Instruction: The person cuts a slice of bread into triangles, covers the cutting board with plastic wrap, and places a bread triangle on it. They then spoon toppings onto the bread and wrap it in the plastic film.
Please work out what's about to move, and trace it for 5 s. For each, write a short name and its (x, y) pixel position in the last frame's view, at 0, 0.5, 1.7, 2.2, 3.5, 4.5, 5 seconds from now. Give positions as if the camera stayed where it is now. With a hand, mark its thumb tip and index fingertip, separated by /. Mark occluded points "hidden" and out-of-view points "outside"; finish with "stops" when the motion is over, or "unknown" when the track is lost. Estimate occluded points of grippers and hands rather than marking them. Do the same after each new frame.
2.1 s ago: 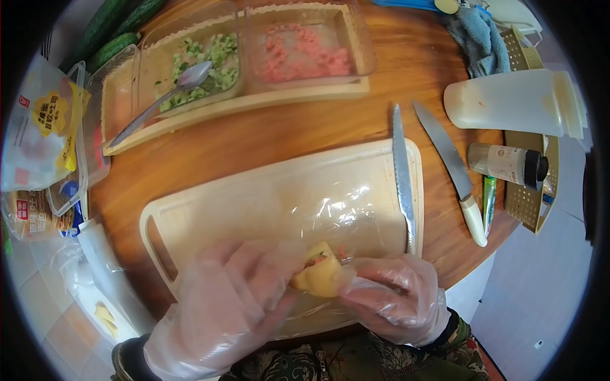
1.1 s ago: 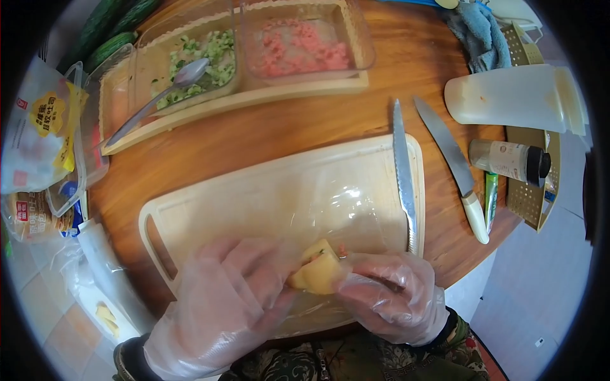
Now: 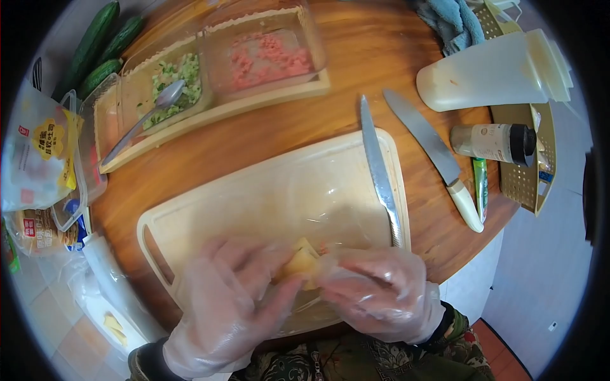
metal spoon: (151, 113) (151, 113) hidden (333, 139) (206, 77) (206, 78) (330, 199)
left hand: (285, 286)/(287, 255) (281, 281)/(282, 256) (294, 280)/(282, 250) (296, 282)/(284, 251) (291, 282)/(279, 253) (294, 279)/(279, 251) (288, 282)/(284, 254)
right hand: (338, 288)/(328, 275) (362, 264)/(345, 246) (109, 75)/(127, 64) (482, 96)/(388, 105) (255, 63)/(233, 64) (245, 86)/(229, 79) (447, 202)/(401, 189)

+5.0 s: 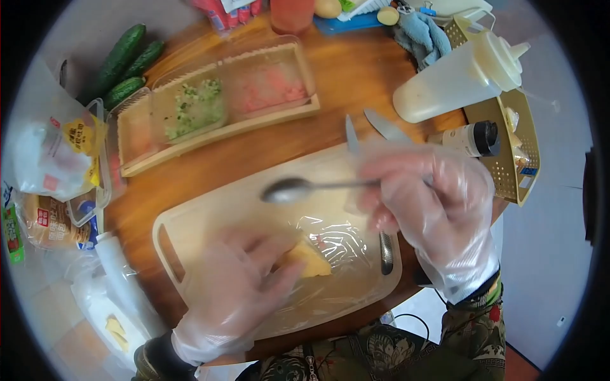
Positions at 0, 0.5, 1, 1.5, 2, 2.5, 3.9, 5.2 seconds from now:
metal spoon: (319, 186) (349, 227) (353, 236) (355, 242) (354, 241) (349, 241) (353, 247) (406, 213)
right hand: (395, 171)/(365, 170) (382, 237)/(371, 226) (382, 247)/(376, 232) (385, 248)/(381, 240) (385, 238)/(375, 237) (381, 238)/(371, 238) (385, 252)/(375, 242) (461, 216)/(444, 213)

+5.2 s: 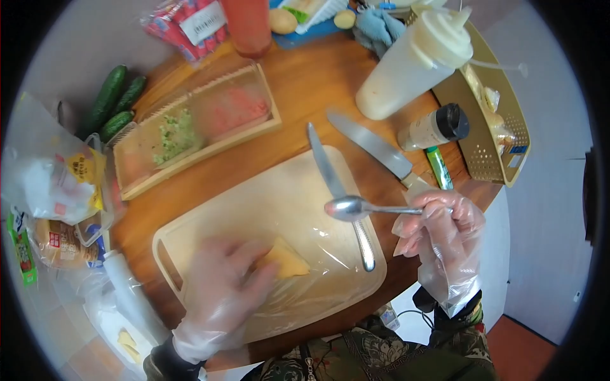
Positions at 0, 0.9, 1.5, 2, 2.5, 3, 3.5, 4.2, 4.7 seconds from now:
metal spoon: (370, 208) (254, 160) (189, 136) stops
left hand: (269, 270)/(259, 252) (271, 267)/(263, 244) (275, 269)/(267, 245) (277, 271)/(266, 247) (275, 267)/(262, 247) (275, 266)/(260, 252) (267, 267)/(235, 229) (266, 266)/(230, 222) (268, 266)/(232, 222)
right hand: (425, 205)/(407, 203) (287, 138)/(257, 112) (197, 139)/(190, 130) (311, 202)/(308, 192) (328, 225)/(324, 215) (322, 191)/(316, 184) (312, 176)/(317, 175) (300, 176)/(306, 173) (293, 175)/(290, 138)

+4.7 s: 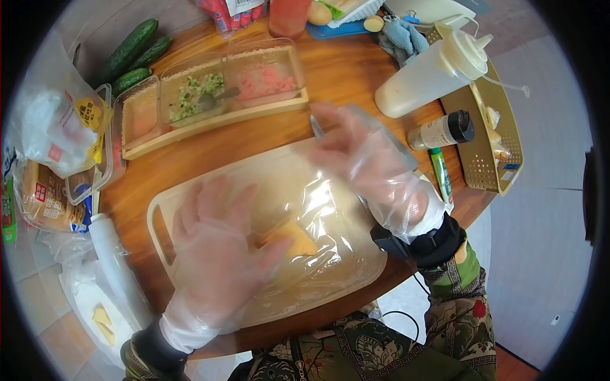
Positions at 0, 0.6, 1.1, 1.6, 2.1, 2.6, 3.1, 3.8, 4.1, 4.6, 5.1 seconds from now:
small triangular bread sandwich: (292, 239) (292, 238) (291, 238) (291, 240) (292, 240) (293, 243) (292, 246) (280, 250) (279, 244) (278, 245) (272, 245)
sheet of clear plastic wrap: (308, 237) (305, 240) (304, 244) (303, 251) (304, 258) (304, 265) (304, 268) (300, 270) (300, 265) (288, 261) (286, 257)
left hand: (275, 243)/(245, 191) (275, 241)/(244, 177) (274, 240)/(246, 169) (274, 240)/(247, 168) (273, 240)/(255, 177) (270, 238)/(271, 197) (275, 236)/(265, 171) (266, 238)/(256, 174) (252, 241)/(241, 168) (257, 220)/(287, 169) (242, 212)/(257, 182)
right hand: (316, 151)/(315, 118) (315, 170)/(305, 111) (312, 174)/(299, 109) (311, 189)/(281, 137) (307, 207)/(270, 187) (316, 224)/(277, 205) (315, 234)/(286, 226) (307, 245)/(272, 224) (307, 243)/(274, 226) (313, 239)/(289, 214) (313, 235)/(281, 212)

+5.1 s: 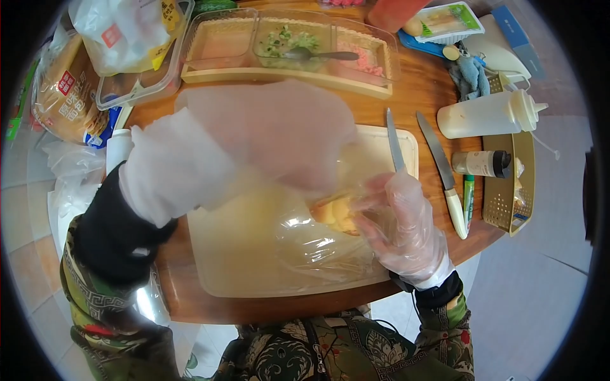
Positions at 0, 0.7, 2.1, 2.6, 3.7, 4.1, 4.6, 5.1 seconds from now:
small triangular bread sandwich: (336, 212) (342, 213) (354, 221) (360, 225) (358, 219) (359, 215) (365, 208) (362, 207)
sheet of clear plastic wrap: (320, 233) (330, 237) (352, 247) (363, 249) (364, 243) (362, 231) (366, 229) (360, 236)
left hand: (317, 170)/(333, 148) (324, 182)/(315, 157) (327, 225)/(342, 212) (355, 221)/(349, 218) (334, 225)/(336, 215) (333, 229)/(334, 219) (350, 222)/(348, 216) (347, 222)/(349, 216)
right hand: (365, 216)/(384, 177) (369, 212)/(367, 183) (370, 217)/(363, 184) (374, 217)/(365, 193) (391, 215)/(391, 207) (385, 232)/(385, 215) (385, 225)/(390, 216) (377, 233)/(384, 221)

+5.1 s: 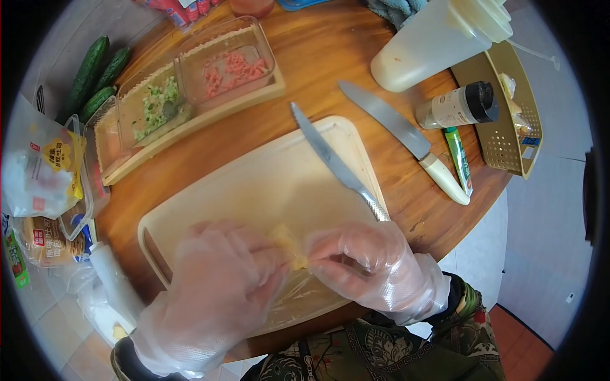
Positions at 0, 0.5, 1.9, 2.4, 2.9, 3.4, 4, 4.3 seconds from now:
small triangular bread sandwich: (290, 248) (284, 242) (297, 260) (297, 266) (297, 278) (278, 271) (274, 268) (275, 267)
sheet of clear plastic wrap: (296, 281) (290, 292) (310, 289) (308, 301) (306, 312) (297, 308) (287, 304) (289, 302)
left hand: (279, 270)/(278, 262) (281, 274)/(278, 263) (259, 286)/(273, 255) (262, 289)/(277, 249) (261, 296)/(278, 251) (233, 309)/(250, 268) (244, 293)/(221, 229) (242, 293)/(226, 223)
right hand: (319, 268)/(321, 256) (318, 283)/(307, 270) (352, 316)/(341, 283) (342, 300)/(340, 286) (321, 289)/(301, 283) (298, 256)/(284, 252) stops

